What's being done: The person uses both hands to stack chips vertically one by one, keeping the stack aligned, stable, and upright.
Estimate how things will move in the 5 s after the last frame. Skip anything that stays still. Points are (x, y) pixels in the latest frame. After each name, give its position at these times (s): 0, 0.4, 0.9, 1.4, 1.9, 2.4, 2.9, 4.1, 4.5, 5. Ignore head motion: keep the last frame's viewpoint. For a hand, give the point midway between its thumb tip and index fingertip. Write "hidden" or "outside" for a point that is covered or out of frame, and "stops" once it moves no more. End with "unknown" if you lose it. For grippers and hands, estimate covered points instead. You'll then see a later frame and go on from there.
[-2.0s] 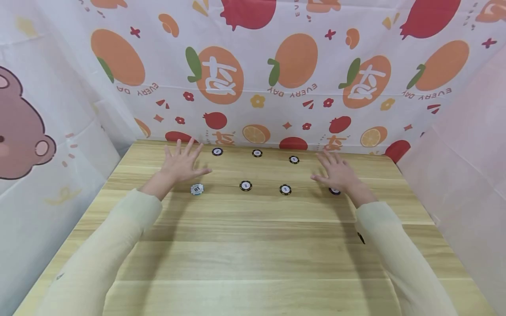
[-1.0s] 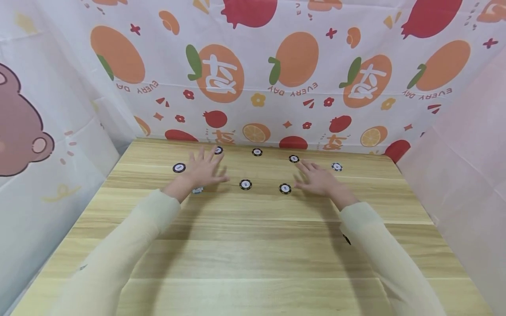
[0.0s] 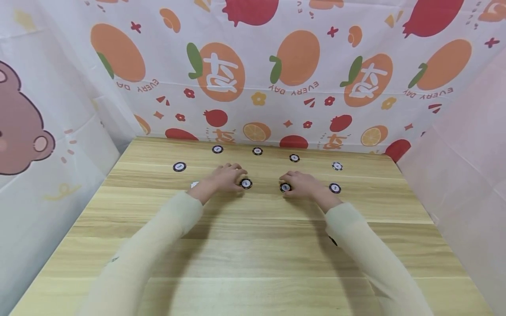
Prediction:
black poker chip: (246, 183) (246, 184) (247, 183) (250, 184) (254, 185) (256, 186) (260, 186) (268, 189) stops
left hand: (232, 182) (236, 184) (235, 185) (237, 186) (242, 188) (244, 188) (248, 190) (256, 192) stops

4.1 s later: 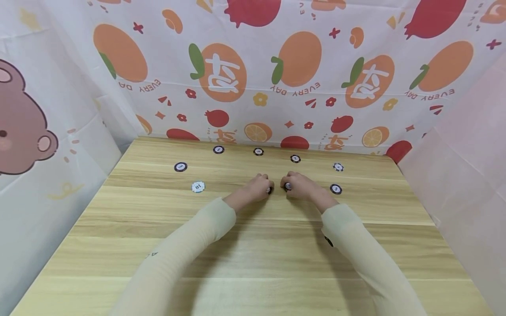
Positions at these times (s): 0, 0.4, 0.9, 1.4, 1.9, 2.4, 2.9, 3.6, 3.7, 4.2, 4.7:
black poker chip: (288, 186) (287, 186) (286, 186) (282, 185) (278, 186) (271, 187) (267, 188) stops
left hand: (256, 192) (257, 192) (257, 192) (254, 190) (250, 193) stops
right hand: (271, 190) (271, 190) (270, 190) (265, 190) (261, 189) (256, 188) (250, 187) (252, 190) stops

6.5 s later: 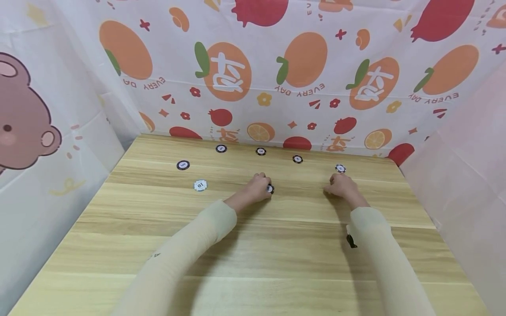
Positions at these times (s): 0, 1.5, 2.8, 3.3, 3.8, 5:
purple poker chip: hidden (328, 186) (324, 185) (315, 184) (307, 184) (288, 186)
right hand: (316, 185) (314, 186) (307, 187) (298, 188) (290, 188) (271, 191)

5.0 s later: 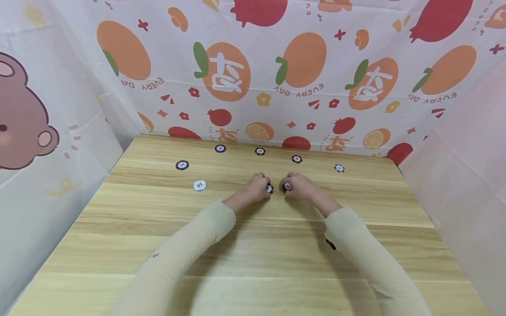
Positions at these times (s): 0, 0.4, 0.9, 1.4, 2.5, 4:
purple poker chip: (287, 186) (283, 186) (279, 187) (277, 187) (270, 188) (268, 188)
right hand: (270, 191) (267, 190) (262, 190) (259, 190) (253, 189) (260, 190)

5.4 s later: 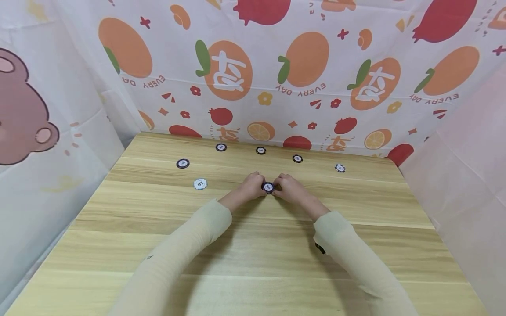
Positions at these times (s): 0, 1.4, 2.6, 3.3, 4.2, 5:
white-striped poker chip: (340, 168) (340, 168) (340, 168) (336, 172) (332, 176) (304, 183)
right hand: (260, 190) (260, 190) (321, 168) (323, 172) (317, 177) (287, 184)

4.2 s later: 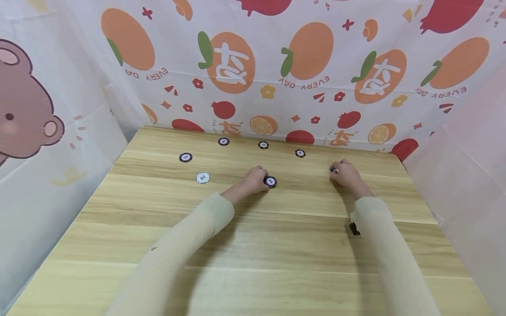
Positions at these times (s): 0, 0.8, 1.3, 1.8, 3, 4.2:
white-striped poker chip: (334, 171) (306, 178) (297, 180) (289, 179) (273, 180) (271, 180)
right hand: (319, 172) (289, 179) (279, 181) (271, 182) (254, 182) (254, 181)

